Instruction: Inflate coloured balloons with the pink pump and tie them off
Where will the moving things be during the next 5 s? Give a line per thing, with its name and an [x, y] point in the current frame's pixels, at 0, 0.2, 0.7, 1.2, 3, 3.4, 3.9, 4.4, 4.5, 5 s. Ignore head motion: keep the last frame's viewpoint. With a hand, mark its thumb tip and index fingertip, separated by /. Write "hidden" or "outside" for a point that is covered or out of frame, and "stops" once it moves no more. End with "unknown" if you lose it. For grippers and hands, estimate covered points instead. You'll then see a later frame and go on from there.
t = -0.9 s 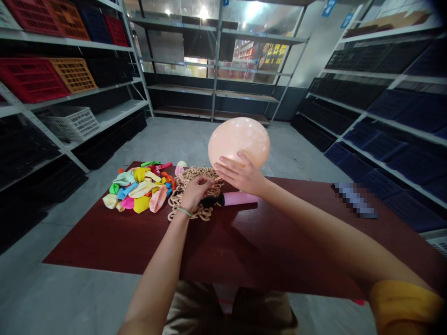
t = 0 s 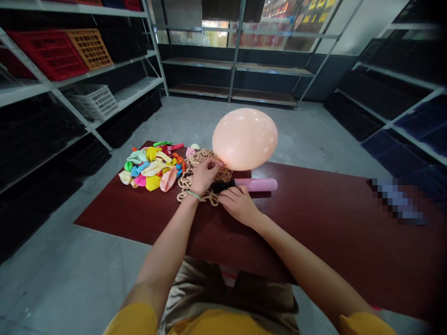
peach balloon: [245, 139] [258, 147] [254, 148] [250, 150] [216, 125] [229, 135] [237, 135] [234, 136] [236, 138] [253, 142]
short beige rope piece: hidden [228, 189] [251, 178] [233, 107] [221, 154] [226, 155] [232, 154] [232, 160] [231, 160] [224, 165]
left hand: [223, 164]/[222, 166] [227, 166]/[225, 169] [229, 167]/[228, 169] [230, 168]/[229, 171] [216, 157]/[215, 160] [213, 156]/[214, 157] [225, 162]/[231, 161] [231, 165]/[231, 171] [229, 164]/[229, 170] [237, 173]/[230, 179]
right hand: [224, 201]/[219, 200] [240, 192]/[236, 190] [268, 159]/[266, 155] [245, 92]/[241, 90] [235, 151]/[233, 152] [241, 155]/[242, 156] [240, 143]/[237, 145] [235, 152]/[233, 151] [237, 153]/[234, 150] [219, 158]/[221, 157]

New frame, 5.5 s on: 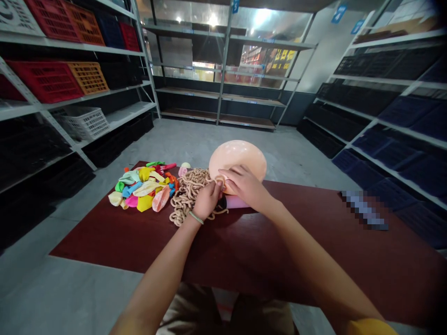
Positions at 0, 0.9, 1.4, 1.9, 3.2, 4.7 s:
short beige rope piece: [221, 181] [225, 186] stops
left hand: [221, 181]/[222, 193] [231, 186]/[228, 188] [234, 193]/[230, 193] [230, 193]/[227, 192] [230, 192]/[229, 192] [227, 189]/[226, 192]
right hand: [228, 180]/[218, 174] [237, 193]/[234, 192] [238, 190]/[233, 189] [235, 193]/[231, 193] [239, 192]/[238, 194] [234, 195]/[238, 200]

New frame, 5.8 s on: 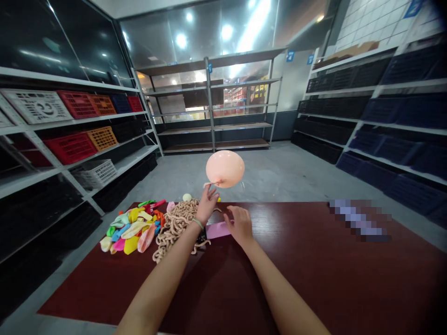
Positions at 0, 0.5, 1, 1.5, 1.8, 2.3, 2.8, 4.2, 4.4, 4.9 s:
peach balloon: [225, 168] [224, 201] hidden hidden hidden hidden hidden hidden hidden hidden
peach balloon: [146, 238] [146, 238] [145, 236] [173, 232] [200, 221] [201, 220] [200, 213] [169, 208] [162, 212] [161, 214]
pink balloon pump: [217, 230] [217, 230] [217, 230] [217, 230] [217, 230] [217, 230] [217, 230] [227, 228] [230, 224] [217, 230]
left hand: [219, 193]/[213, 185] [184, 213]/[186, 211] [150, 234]/[148, 232] [169, 225]/[174, 223] [199, 214]/[198, 215] [195, 220]/[194, 213] [195, 217]/[200, 215] [169, 209]/[170, 203] [168, 210]/[167, 203] [174, 210]/[167, 202]
right hand: [227, 214]/[227, 209] [213, 226]/[211, 223] [191, 247]/[185, 242] [198, 236]/[194, 228] [214, 218]/[208, 221] [216, 215]/[217, 215] [209, 222]/[206, 222] [235, 234]/[232, 222] [234, 233]/[232, 219] [225, 239]/[217, 221]

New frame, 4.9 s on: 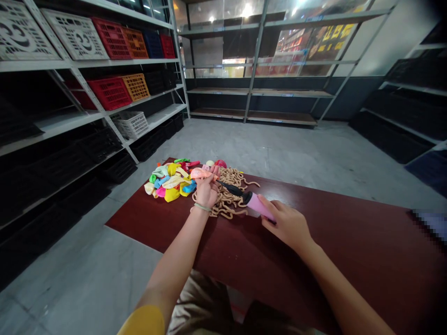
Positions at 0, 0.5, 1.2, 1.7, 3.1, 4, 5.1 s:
peach balloon: [201, 174] [201, 173] [210, 171] [224, 173] [211, 159] [194, 161] [188, 168]
left hand: [214, 173]/[206, 163] [217, 174]/[205, 166] [231, 178]/[213, 168] [225, 176]/[227, 178] [231, 172]/[232, 179] [216, 165]/[216, 174] [216, 174]/[218, 182]
right hand: [266, 215]/[260, 195] [266, 214]/[261, 194] [265, 214]/[260, 194] [266, 210]/[265, 191] [263, 213]/[265, 201] [268, 210]/[268, 197] [264, 212]/[268, 201]

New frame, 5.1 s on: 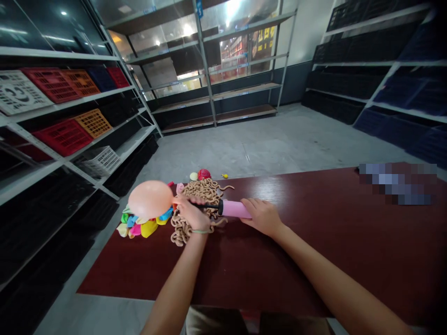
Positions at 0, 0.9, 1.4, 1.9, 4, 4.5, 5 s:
peach balloon: [150, 199] [160, 194] [127, 176] hidden [163, 179] [160, 173] [109, 154]
left hand: [183, 194]/[187, 202] [194, 191]/[199, 196] [161, 175]/[165, 180] unknown

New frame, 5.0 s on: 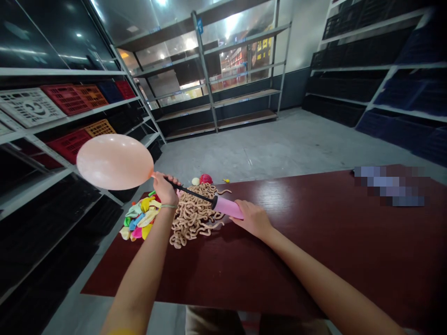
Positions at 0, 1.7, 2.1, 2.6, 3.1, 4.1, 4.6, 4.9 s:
peach balloon: [115, 162] [147, 183] [146, 196] [147, 197] [140, 205] [135, 217] [136, 207] [131, 209]
pink balloon pump: [226, 207] [228, 204] [234, 201] [228, 204] [240, 199] [233, 204] [226, 206] [241, 199]
left hand: [162, 172]/[166, 178] [184, 181]/[188, 186] [180, 195]/[184, 198] [187, 194]/[195, 198] [178, 196]/[184, 199] [184, 193]/[193, 197] [183, 193]/[192, 198] [178, 194]/[186, 198]
right hand: [234, 215]/[235, 204] [236, 212]/[238, 201] [247, 205]/[243, 194] [239, 209]/[235, 196] [251, 202]/[247, 190] [241, 210]/[241, 197] [237, 212]/[238, 199] [251, 201]/[249, 192]

